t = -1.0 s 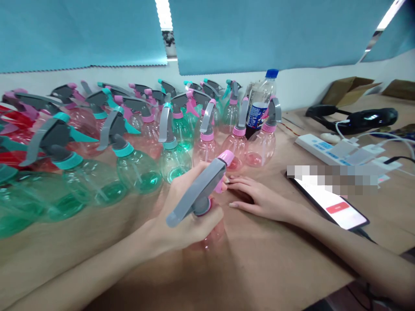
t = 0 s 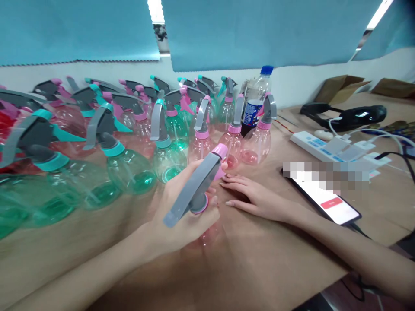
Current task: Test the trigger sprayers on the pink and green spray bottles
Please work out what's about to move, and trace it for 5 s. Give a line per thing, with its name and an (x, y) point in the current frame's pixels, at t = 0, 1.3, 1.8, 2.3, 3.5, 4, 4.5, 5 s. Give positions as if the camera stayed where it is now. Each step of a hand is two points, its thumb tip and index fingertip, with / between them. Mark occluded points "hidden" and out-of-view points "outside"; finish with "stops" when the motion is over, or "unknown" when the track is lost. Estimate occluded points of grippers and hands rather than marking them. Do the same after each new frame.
left hand: (212, 199)/(222, 171) (208, 204)/(217, 179) (209, 204)/(209, 189) (210, 197)/(217, 173) (213, 195)/(218, 174) (209, 200)/(217, 173) (206, 201)/(210, 185) (207, 199)/(211, 184)

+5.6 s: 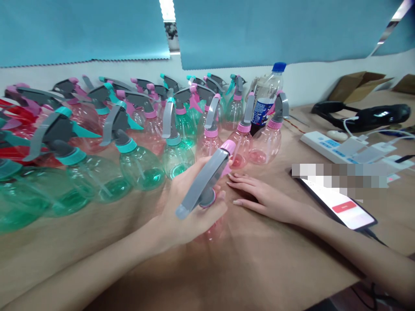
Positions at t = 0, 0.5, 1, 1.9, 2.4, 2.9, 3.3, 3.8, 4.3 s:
pink spray bottle with grey trigger head: (208, 200) (209, 202) (210, 202) (209, 204) (227, 204) (244, 204) (350, 190) outside (359, 115)
left hand: (218, 194)/(226, 176) (217, 194)/(225, 174) (218, 195)/(228, 195) (217, 195)/(216, 189) unknown
right hand: (236, 204)/(226, 185) (236, 204)/(226, 185) (235, 204)/(226, 184) (236, 204)/(226, 185) (236, 205)/(226, 185) (240, 225)/(226, 179) (268, 221)/(274, 179) (327, 170)/(336, 139) (332, 168)/(316, 143)

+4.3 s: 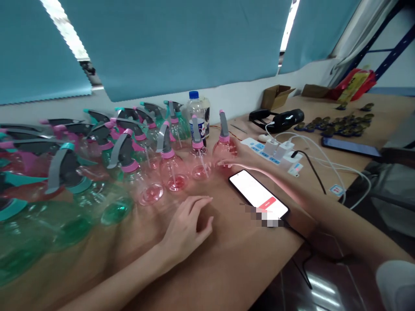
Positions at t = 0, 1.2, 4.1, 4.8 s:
pink spray bottle with grey trigger head: (224, 147) (204, 164) stops
green spray bottle with grey trigger head: hidden hidden outside (92, 268)
left hand: (207, 216)/(213, 201) outside outside (100, 253)/(98, 226)
right hand: (246, 181)/(235, 159) (108, 292)/(105, 285) outside (114, 280)/(109, 252)

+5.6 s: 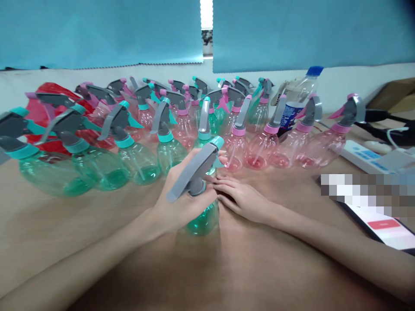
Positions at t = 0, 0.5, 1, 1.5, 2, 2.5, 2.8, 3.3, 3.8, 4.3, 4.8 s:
left hand: (213, 189)/(227, 159) (212, 188)/(214, 171) (211, 189)/(211, 174) (215, 184)/(219, 166) (216, 183)/(217, 166) (212, 186)/(218, 166) (212, 183)/(215, 168) (212, 182)/(213, 171) (209, 186)/(205, 179) (209, 186)/(206, 177) (210, 184)/(217, 168)
right hand: (218, 197)/(209, 189) (221, 197)/(214, 190) (221, 195)/(214, 189) (223, 193)/(220, 195) (224, 192)/(218, 193) (221, 197)/(221, 195) (220, 198)/(214, 192) stops

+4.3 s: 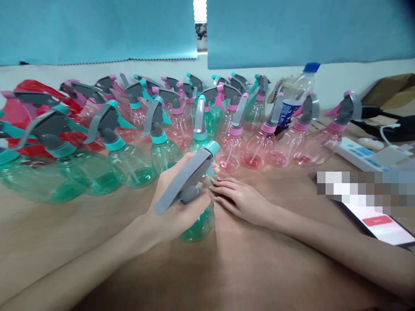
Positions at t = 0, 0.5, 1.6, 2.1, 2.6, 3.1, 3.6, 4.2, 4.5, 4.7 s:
green spray bottle with grey trigger head: (193, 197) (193, 196) hidden hidden (194, 196) (193, 196) (190, 191) (185, 180) stops
left hand: (205, 191)/(202, 183) (206, 189)/(213, 172) unknown

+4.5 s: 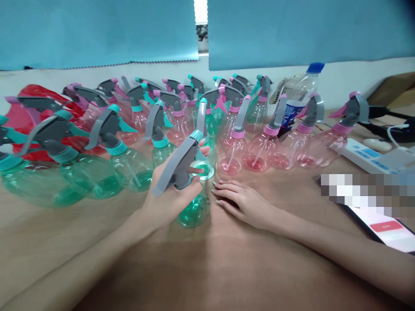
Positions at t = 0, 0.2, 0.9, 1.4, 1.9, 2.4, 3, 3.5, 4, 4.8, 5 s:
left hand: (199, 177)/(212, 147) (199, 177)/(213, 146) (200, 174)/(207, 148) (200, 175)/(212, 150) (196, 177)/(201, 163) (196, 175)/(198, 163) (196, 176)/(206, 164) (198, 177)/(209, 161) (197, 178)/(207, 157) (198, 181)/(204, 166) (198, 181)/(201, 171)

